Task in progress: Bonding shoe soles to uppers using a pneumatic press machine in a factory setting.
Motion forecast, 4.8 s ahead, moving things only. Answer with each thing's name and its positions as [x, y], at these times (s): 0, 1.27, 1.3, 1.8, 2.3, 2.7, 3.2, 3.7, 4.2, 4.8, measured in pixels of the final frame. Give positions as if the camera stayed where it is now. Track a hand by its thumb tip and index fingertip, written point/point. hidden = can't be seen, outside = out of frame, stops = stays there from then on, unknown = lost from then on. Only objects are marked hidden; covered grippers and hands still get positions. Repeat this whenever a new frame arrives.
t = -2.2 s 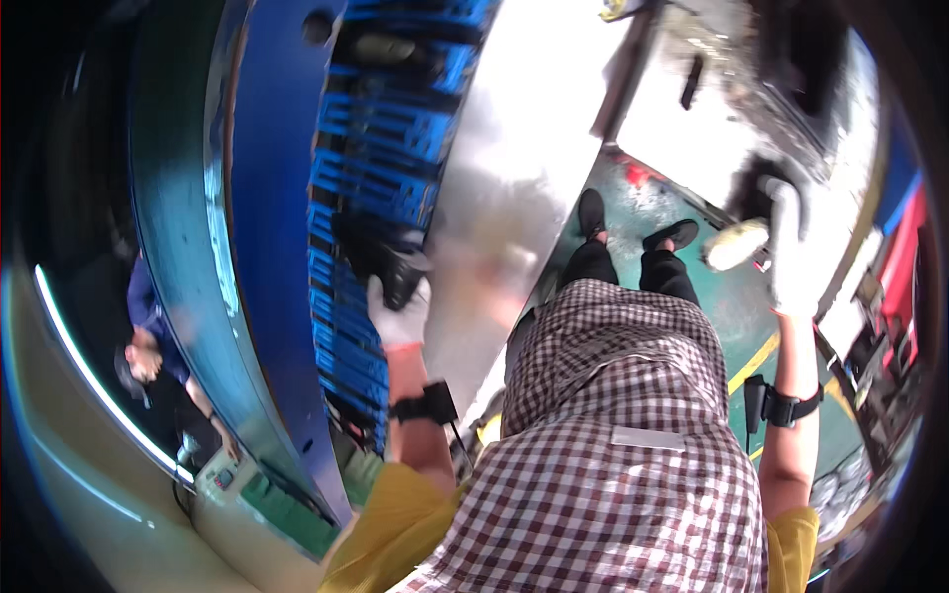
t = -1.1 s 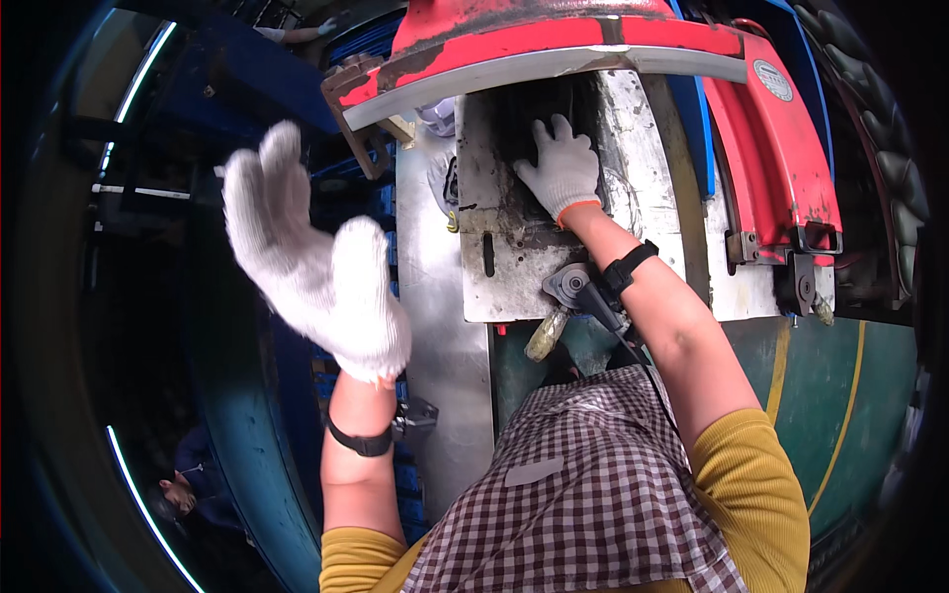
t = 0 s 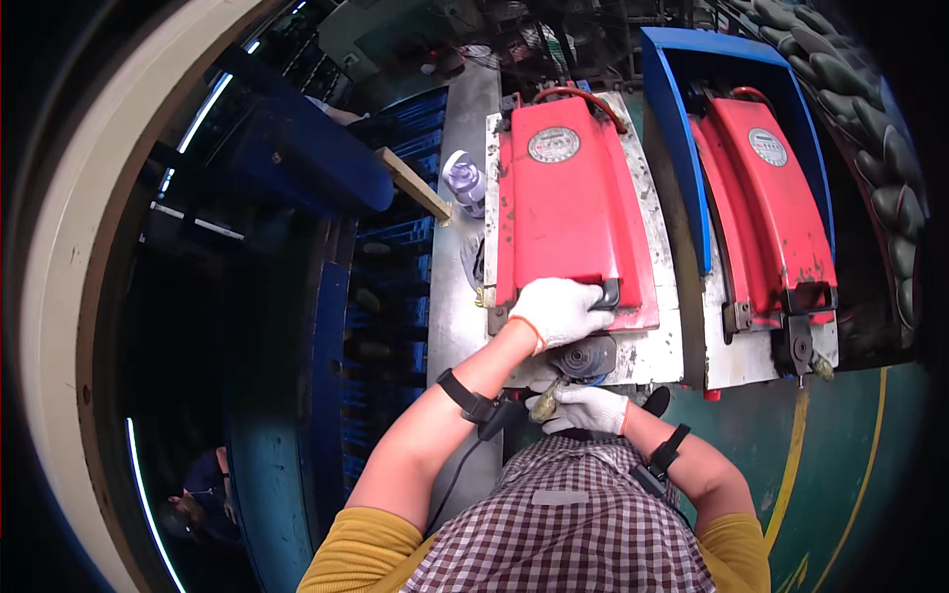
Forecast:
metal latch lever with taped handle: [564, 382] [601, 365] stops
metal latch lever with taped handle: [810, 356] [810, 356] [810, 356] [810, 356] [810, 356] [810, 356] [810, 356] [810, 356] [810, 356] [789, 367]
left hand: [607, 320]/[586, 311] [615, 302]/[585, 306] [619, 308]/[584, 308] [624, 324]/[587, 325] [621, 324]/[580, 327] [625, 326]/[580, 326] [618, 328]/[578, 327] [621, 328]/[577, 329] [622, 325]/[586, 322] [757, 352]/[776, 303]
right hand: [554, 391]/[528, 387] [828, 347]/[824, 346] [826, 345]/[822, 347] [827, 342]/[823, 343] [826, 342]/[822, 345] [826, 340]/[821, 344] [827, 342]/[823, 346] [828, 343]/[823, 345] [828, 338]/[824, 341] [782, 394]/[797, 370]

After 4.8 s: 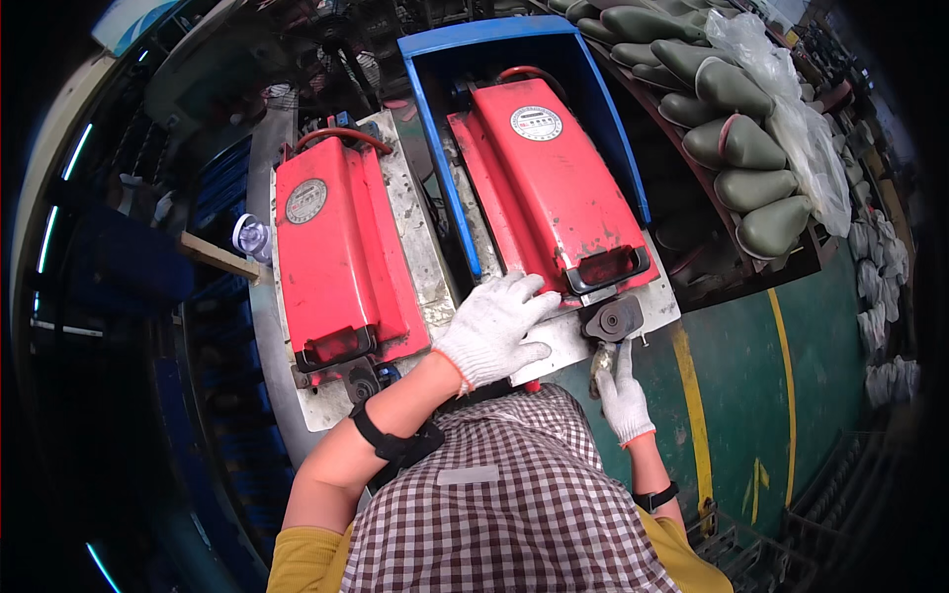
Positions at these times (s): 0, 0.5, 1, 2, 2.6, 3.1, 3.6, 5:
black shoe on a last: hidden hidden [552, 232] [266, 444] [240, 430] [224, 426] stops
red press lid with black handle: [549, 185] [594, 138] [583, 50] stops
left hand: [536, 351]/[547, 297] [564, 244]/[566, 187] [422, 214]/[407, 178] [255, 439]/[263, 435] [260, 430]/[260, 443] [320, 429]/[288, 420] [318, 422]/[281, 411] [335, 412]/[315, 400]
right hand: [608, 367]/[624, 338] [550, 247]/[568, 210] [589, 239]/[566, 228] [402, 396]/[373, 379] [405, 398]/[377, 379] [400, 395]/[380, 376] [399, 391]/[389, 370] [402, 389]/[401, 369]

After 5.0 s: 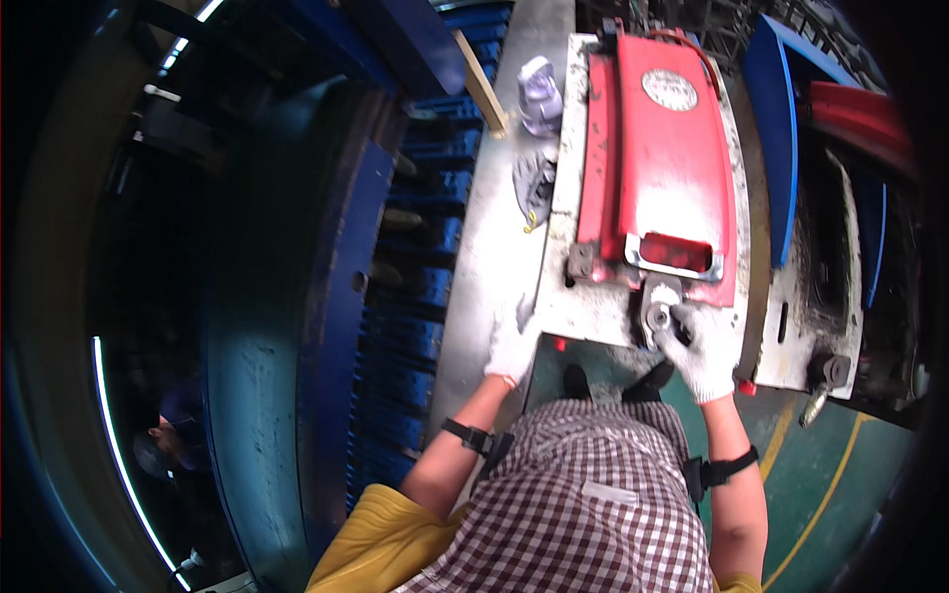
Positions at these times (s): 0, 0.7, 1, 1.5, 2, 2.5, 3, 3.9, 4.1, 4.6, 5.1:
black shoe on a last: hidden hidden hidden hidden [369, 441] [355, 442] [458, 361] [914, 268] [898, 254] [897, 265] [900, 296]
red press lid with black handle: [857, 119] [857, 119] [857, 119] [857, 119] [857, 119] [857, 119] [857, 119] [857, 119] [857, 119] [852, 114] [861, 208]
left hand: [539, 318]/[514, 293] [549, 299]/[525, 292] [545, 312]/[523, 301] [389, 413]/[368, 430] [355, 432]/[373, 427] [348, 439]/[358, 435] [444, 403]/[457, 387] [856, 211]/[804, 102] unknown
right hand: [664, 335]/[677, 314] [667, 330]/[680, 310] [668, 328]/[681, 308] [679, 327]/[689, 301] [695, 338]/[703, 307] [691, 336]/[700, 301] [673, 324]/[682, 295] [837, 285]/[853, 254] [823, 265]/[841, 238] [820, 265]/[838, 240] [844, 368]/[842, 366]

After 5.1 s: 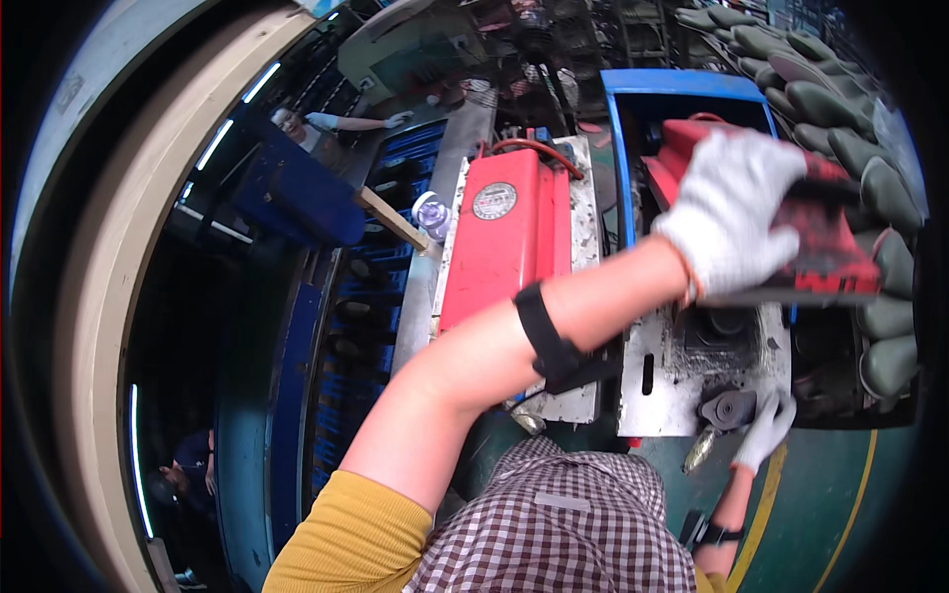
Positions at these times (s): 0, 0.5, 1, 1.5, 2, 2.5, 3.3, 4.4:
red press lid with black handle: [778, 215] [720, 254] stops
metal latch lever with taped handle: [715, 427] [712, 429] [735, 418] stops
left hand: [783, 238]/[788, 171] [710, 376]/[730, 361] [700, 382]/[721, 374] [646, 382]/[661, 367] [518, 362]/[501, 352] [525, 366]/[508, 359] [521, 365]/[503, 362] [528, 365]/[513, 359]
right hand: [773, 394]/[776, 391] [719, 446]/[694, 440] [770, 421]/[773, 412] [766, 400]/[769, 396] [768, 398]/[770, 397] [772, 399]/[773, 398] [769, 400]/[770, 400] [777, 402]/[778, 402]

